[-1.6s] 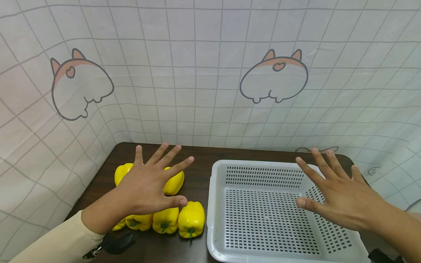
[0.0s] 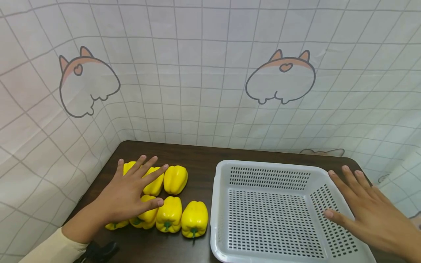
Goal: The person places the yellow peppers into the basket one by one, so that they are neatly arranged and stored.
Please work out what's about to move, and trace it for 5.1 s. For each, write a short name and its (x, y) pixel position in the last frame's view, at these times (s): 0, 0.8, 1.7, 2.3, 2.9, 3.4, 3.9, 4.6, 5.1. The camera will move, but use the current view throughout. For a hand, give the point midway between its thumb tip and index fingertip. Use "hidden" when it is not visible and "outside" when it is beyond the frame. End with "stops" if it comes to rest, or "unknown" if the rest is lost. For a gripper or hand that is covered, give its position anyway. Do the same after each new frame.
yellow bell pepper: (130, 171) (130, 171) (130, 171) (132, 174) (132, 173) (133, 172) (129, 172) (134, 163) (139, 160)
left hand: (167, 180) (154, 175) (143, 173) (134, 173) (133, 172) (134, 172) (131, 170) (134, 162) (138, 160)
right hand: (325, 189) (336, 194) (333, 199) (334, 201) (334, 200) (336, 200) stops

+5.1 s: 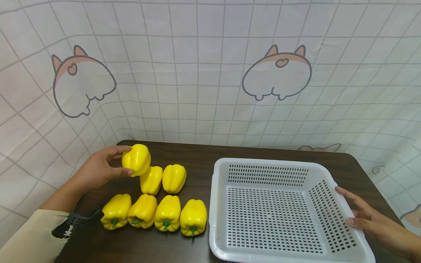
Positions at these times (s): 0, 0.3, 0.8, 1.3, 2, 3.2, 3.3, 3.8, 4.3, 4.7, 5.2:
yellow bell pepper: (136, 160) (146, 158) (158, 158) (168, 162) (186, 168) (210, 169) (212, 169) (221, 170) (229, 173) (234, 172) (241, 173)
left hand: (136, 159) (145, 157) (156, 158) (164, 163) (182, 167) (206, 169) (208, 169) (217, 170) (225, 171) (229, 171) (237, 171)

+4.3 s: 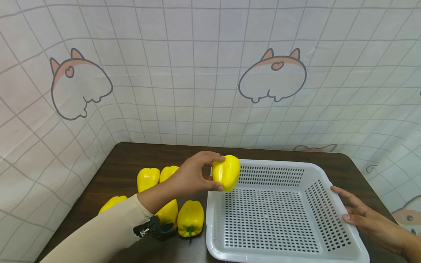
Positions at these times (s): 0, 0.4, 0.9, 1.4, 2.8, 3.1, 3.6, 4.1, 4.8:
yellow bell pepper: (226, 173) (231, 173) (238, 173) (245, 175) (266, 178) (269, 179) (275, 182) (277, 183) (282, 187)
left hand: (222, 172) (226, 171) (234, 171) (241, 173) (262, 176) (265, 176) (272, 180) (274, 181) (279, 184)

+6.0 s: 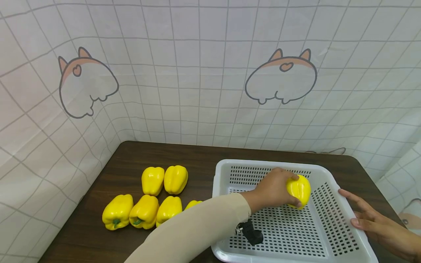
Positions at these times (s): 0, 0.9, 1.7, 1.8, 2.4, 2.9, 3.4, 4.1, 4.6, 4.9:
yellow bell pepper: (298, 191) (302, 195) (305, 197) (306, 197) (307, 201) stops
left hand: (295, 189) (299, 191) (302, 195) (303, 195) (301, 195) (298, 194) (295, 190) (283, 184) (267, 189) (256, 188)

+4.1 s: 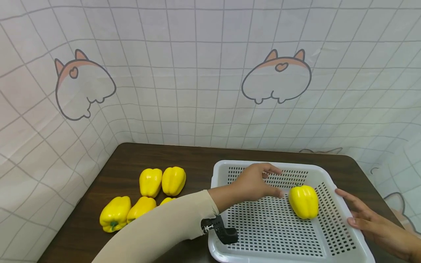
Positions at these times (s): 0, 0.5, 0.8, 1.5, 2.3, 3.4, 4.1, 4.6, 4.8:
left hand: (280, 183) (265, 188) (253, 188) (222, 178) (192, 170) (157, 168) (151, 174) stops

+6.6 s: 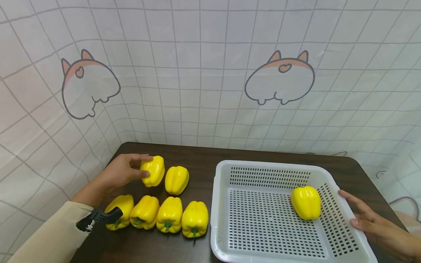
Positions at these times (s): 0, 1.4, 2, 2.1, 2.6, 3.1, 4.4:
yellow bell pepper: (152, 171) (174, 169) (187, 175) (191, 177) (206, 181) (216, 183) (241, 185)
left hand: (154, 165) (174, 164) (186, 170) (188, 170) (204, 175) (214, 176) (238, 179)

